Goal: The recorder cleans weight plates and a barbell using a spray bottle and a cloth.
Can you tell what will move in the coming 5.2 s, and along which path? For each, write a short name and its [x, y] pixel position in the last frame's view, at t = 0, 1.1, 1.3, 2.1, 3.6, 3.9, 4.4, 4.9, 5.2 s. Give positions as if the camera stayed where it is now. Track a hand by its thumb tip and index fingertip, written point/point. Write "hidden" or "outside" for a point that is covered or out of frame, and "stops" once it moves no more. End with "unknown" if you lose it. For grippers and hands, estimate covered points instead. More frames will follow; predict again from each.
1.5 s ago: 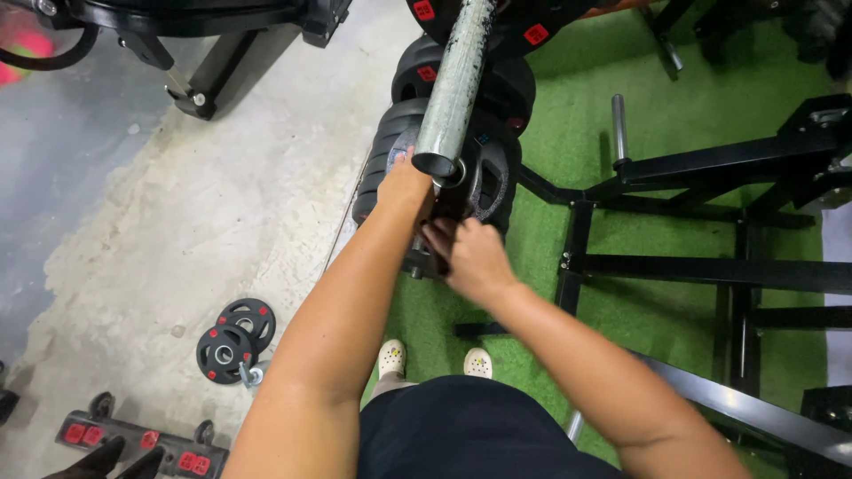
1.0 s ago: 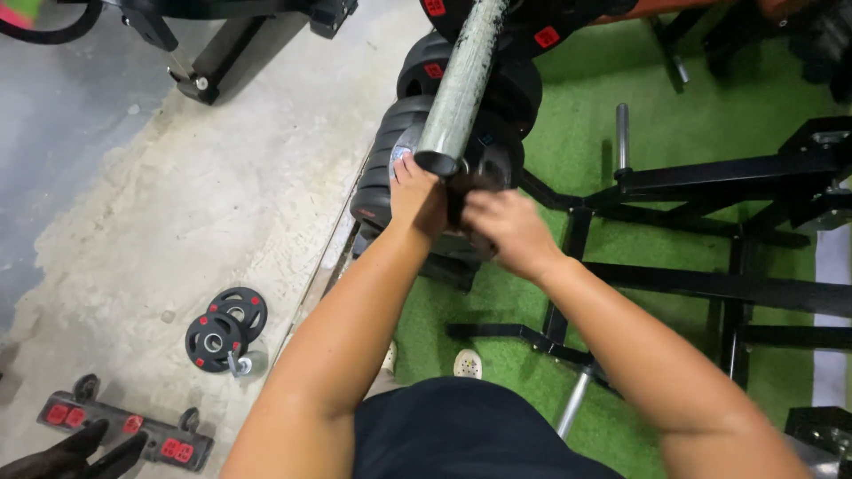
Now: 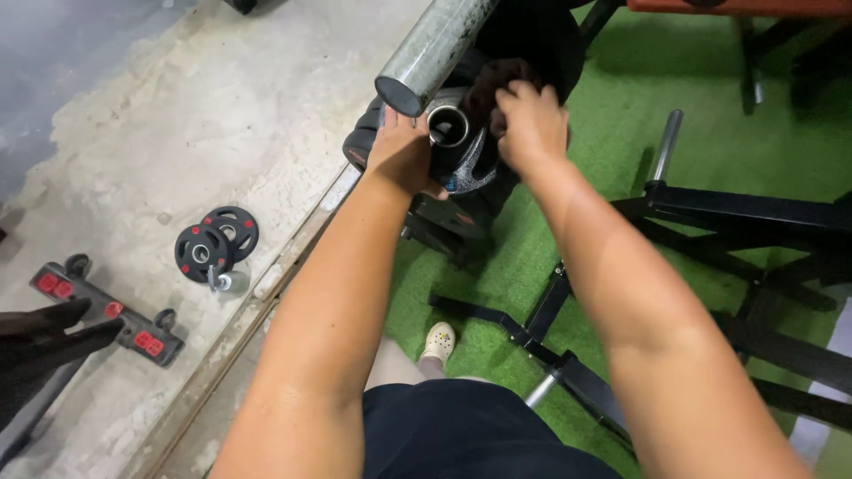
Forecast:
dark brown cloth: [499, 88] [511, 202] [505, 194] [471, 162] [493, 140] [440, 136] [458, 136] [470, 103] [414, 143]
small dark weight plate with blue labels: [449, 130] [461, 133] [456, 130] [442, 133] [430, 101] [417, 99] [409, 103] [406, 97] [424, 106]
left hand: [440, 204]/[419, 109] [455, 198]/[421, 100] [457, 197]/[427, 97] [441, 192]/[421, 99] [383, 165]/[412, 89] [370, 150]/[385, 96] [380, 164]/[392, 96] [390, 167]/[390, 90] [396, 133]/[402, 95]
right hand: [502, 123]/[497, 97] [503, 161]/[498, 151] [520, 158]/[503, 143] [463, 215]/[451, 173] [482, 123]/[506, 90] [436, 163]/[442, 117] [447, 184]/[441, 144] [449, 148]/[443, 98] [405, 166]/[419, 141]

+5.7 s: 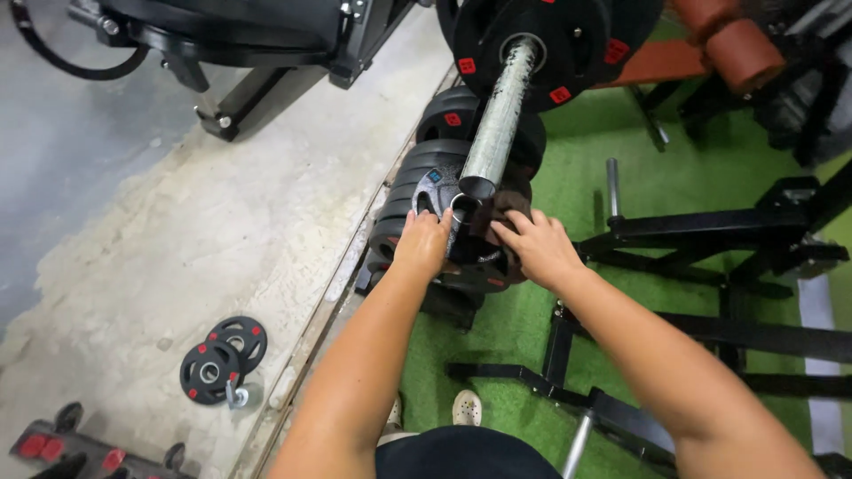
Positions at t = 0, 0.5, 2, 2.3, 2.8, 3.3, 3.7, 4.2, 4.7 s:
dark brown cloth: [503, 216] [511, 277] [469, 201] [448, 205] [471, 253] [439, 239] [441, 236] [438, 225] [461, 233]
small dark weight plate with blue labels: [462, 212] [469, 211] [446, 229] [419, 214] [450, 220] [454, 216] [445, 212] [450, 211] [452, 217]
left hand: [454, 269]/[447, 207] [455, 271]/[449, 204] [440, 270]/[451, 188] [432, 161]/[440, 158] [436, 204]/[443, 184] [442, 189]/[443, 193] [441, 185]/[444, 201] [441, 200]/[445, 187] [434, 213]/[436, 183]
right hand: [524, 256]/[496, 226] [500, 258]/[497, 251] [458, 219]/[454, 206] [422, 236]/[419, 195] [470, 297]/[457, 254] [442, 280]/[435, 247] [417, 244]/[421, 234] [441, 257]/[426, 241] [467, 261]/[463, 219]

